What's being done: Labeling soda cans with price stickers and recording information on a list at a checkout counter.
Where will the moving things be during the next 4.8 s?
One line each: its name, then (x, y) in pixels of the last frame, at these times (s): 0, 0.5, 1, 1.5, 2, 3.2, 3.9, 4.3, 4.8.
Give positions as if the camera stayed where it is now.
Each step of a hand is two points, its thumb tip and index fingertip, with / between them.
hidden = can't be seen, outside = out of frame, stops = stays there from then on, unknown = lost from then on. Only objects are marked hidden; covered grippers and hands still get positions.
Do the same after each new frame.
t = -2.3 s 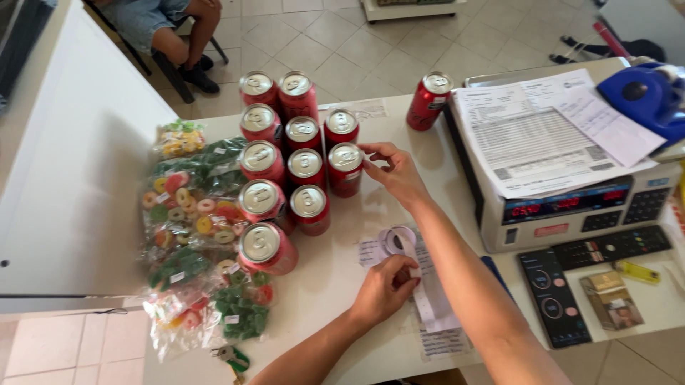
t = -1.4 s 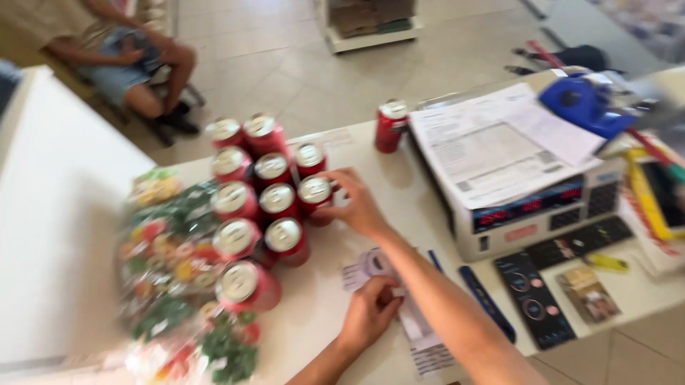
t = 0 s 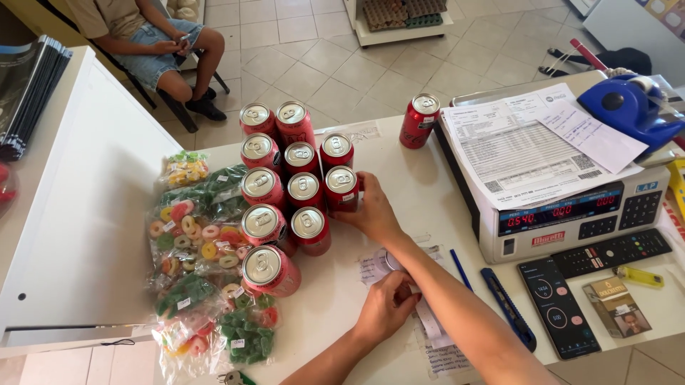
red soda can: (342, 189) (399, 171) (429, 143) stops
red soda can: (336, 152) (336, 152) (336, 152) (336, 152) (382, 170) (404, 185) stops
blue pen: (460, 269) hidden hidden hidden hidden (474, 274) (455, 352) (470, 367) (483, 332)
right hand: (331, 214)/(353, 177) (383, 192)/(408, 170) (412, 160)/(448, 133) (341, 181)/(359, 145) (369, 183)/(387, 147) (481, 301)/(492, 304) (436, 326)/(450, 339) (447, 343)/(467, 357) (442, 316)/(442, 311)

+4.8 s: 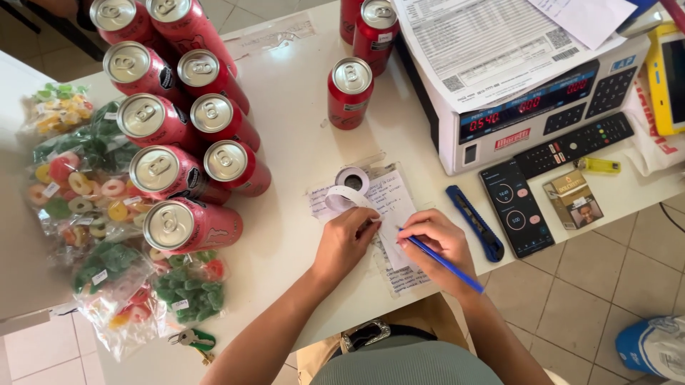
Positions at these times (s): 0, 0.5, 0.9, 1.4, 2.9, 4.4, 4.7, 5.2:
blue pen: (443, 262) (421, 244) (416, 246) (420, 248) (426, 248) (418, 215) stops
left hand: (377, 224)/(378, 217) (376, 223)/(377, 217) (375, 223)/(377, 217) (375, 223)/(377, 217) (376, 223)/(377, 217) (366, 218)/(351, 193) (367, 216)/(352, 195) (374, 222)/(364, 204)
right hand: (402, 241)/(401, 236) (388, 233)/(395, 240) (388, 232)/(395, 238) (389, 231)/(396, 239) (394, 227)/(400, 237) (380, 227)/(375, 230) (383, 218)/(385, 223) (360, 104)/(367, 104)

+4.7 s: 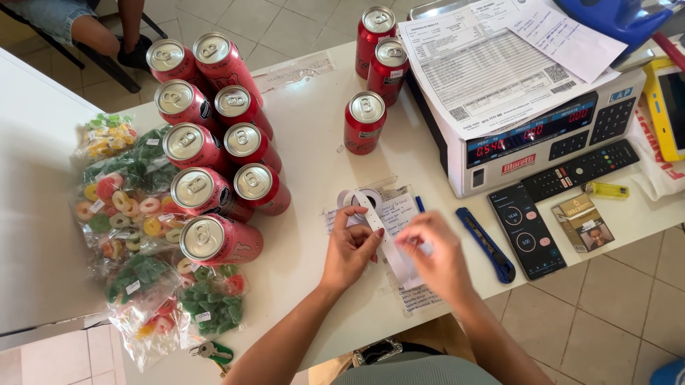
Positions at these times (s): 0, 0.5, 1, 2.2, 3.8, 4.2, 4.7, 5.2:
blue pen: (420, 205) (420, 205) (420, 205) (420, 205) (420, 205) (420, 205) (420, 205) (518, 220)
left hand: (381, 234)/(366, 213) (387, 239)/(378, 222) (387, 238)/(379, 223) (389, 239)/(381, 225) (388, 239)/(380, 225) (383, 238)/(374, 223) (392, 244)/(382, 231) (391, 242)/(385, 232)
right hand: (395, 235)/(398, 239) (374, 131)/(381, 130) (368, 126)/(377, 127) (368, 129)/(374, 94) unknown

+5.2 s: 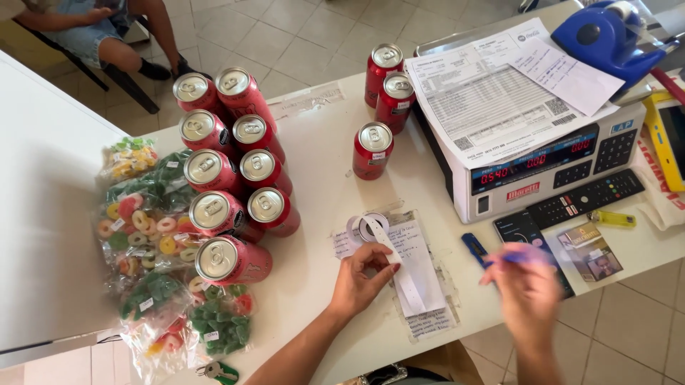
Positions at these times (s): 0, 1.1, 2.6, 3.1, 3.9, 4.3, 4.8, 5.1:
blue pen: (516, 257) (452, 312) (444, 289) (443, 287) (445, 286) (447, 286) (454, 285) (464, 262)
right hand: (498, 266)/(505, 253) (437, 279)/(428, 270) (408, 276)/(417, 281) (407, 273)/(414, 278) (409, 273)/(415, 278) (411, 271)/(418, 277) (414, 265)/(421, 279) (438, 262)/(440, 274)

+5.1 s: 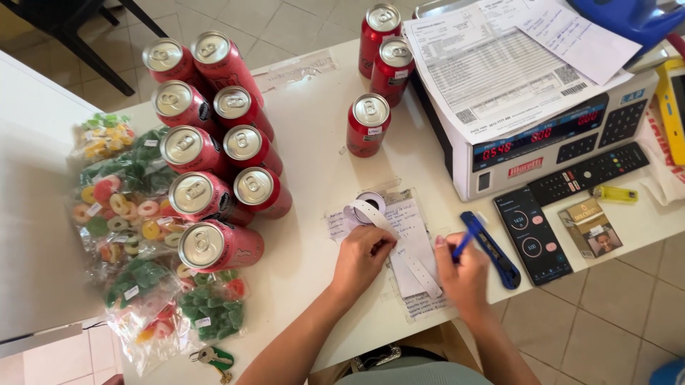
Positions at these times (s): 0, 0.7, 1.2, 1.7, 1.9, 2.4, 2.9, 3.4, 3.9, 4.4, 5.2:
red soda can: (261, 192) (261, 192) (261, 192) (261, 192) (261, 192) (261, 194) (296, 181) (315, 175) (316, 176) (319, 174) (320, 168)
blue pen: (464, 242) (439, 223) stops
left hand: (391, 246)/(393, 244) (387, 235)/(381, 234) (387, 238)/(380, 235) (387, 235)/(381, 234) (399, 247)/(397, 234) (268, 228)/(255, 200) (314, 185)/(273, 159) (337, 187)/(294, 167) (318, 215)/(286, 163) (327, 207)/(298, 163) (334, 203)/(291, 154)
right hand: (437, 242)/(439, 254) (400, 252)/(400, 242) (400, 251)/(396, 241) (405, 256)/(406, 255) (424, 253)/(427, 249) (327, 219)/(331, 220) (374, 202)/(377, 201) (322, 195)/(331, 194) (350, 181)/(356, 181) (326, 189)/(333, 190) (306, 187)/(331, 135)

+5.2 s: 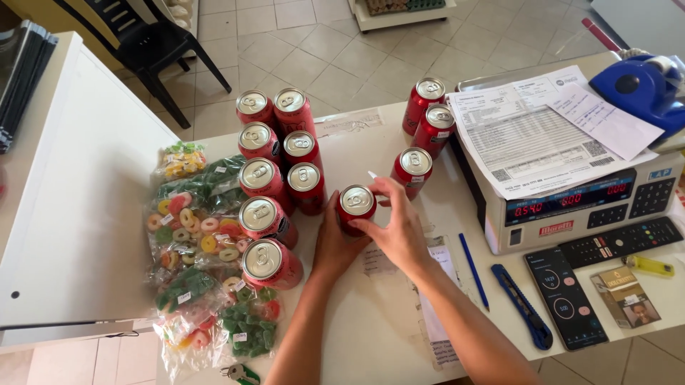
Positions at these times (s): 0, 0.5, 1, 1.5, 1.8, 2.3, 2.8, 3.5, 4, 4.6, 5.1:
red soda can: (412, 171) (412, 171) (412, 171) (412, 171) (412, 171) (412, 171) (422, 170) (444, 160) stops
red soda can: (356, 209) (363, 202) (361, 213) (361, 213) (361, 213) (361, 214) (361, 215) (361, 214) (367, 204) (389, 122) (389, 112)
left hand: (370, 240)/(335, 192) (368, 234)/(346, 199) (377, 237)/(351, 197) (377, 237)/(351, 197) (375, 237)/(351, 195) (376, 237)/(351, 195) (376, 239)/(350, 196) (376, 239)/(349, 197) (382, 227)/(358, 190) (395, 147)/(380, 123) (394, 158)/(377, 127)
right hand: (351, 220)/(378, 179) (374, 210)/(379, 157) (388, 218)/(390, 217) (371, 219)/(380, 220) (364, 226)/(389, 205) (396, 200)/(404, 198) (403, 194)/(442, 166) (424, 176)/(466, 156) (421, 243)/(442, 218) (447, 309)/(459, 295) (450, 303)/(460, 288)

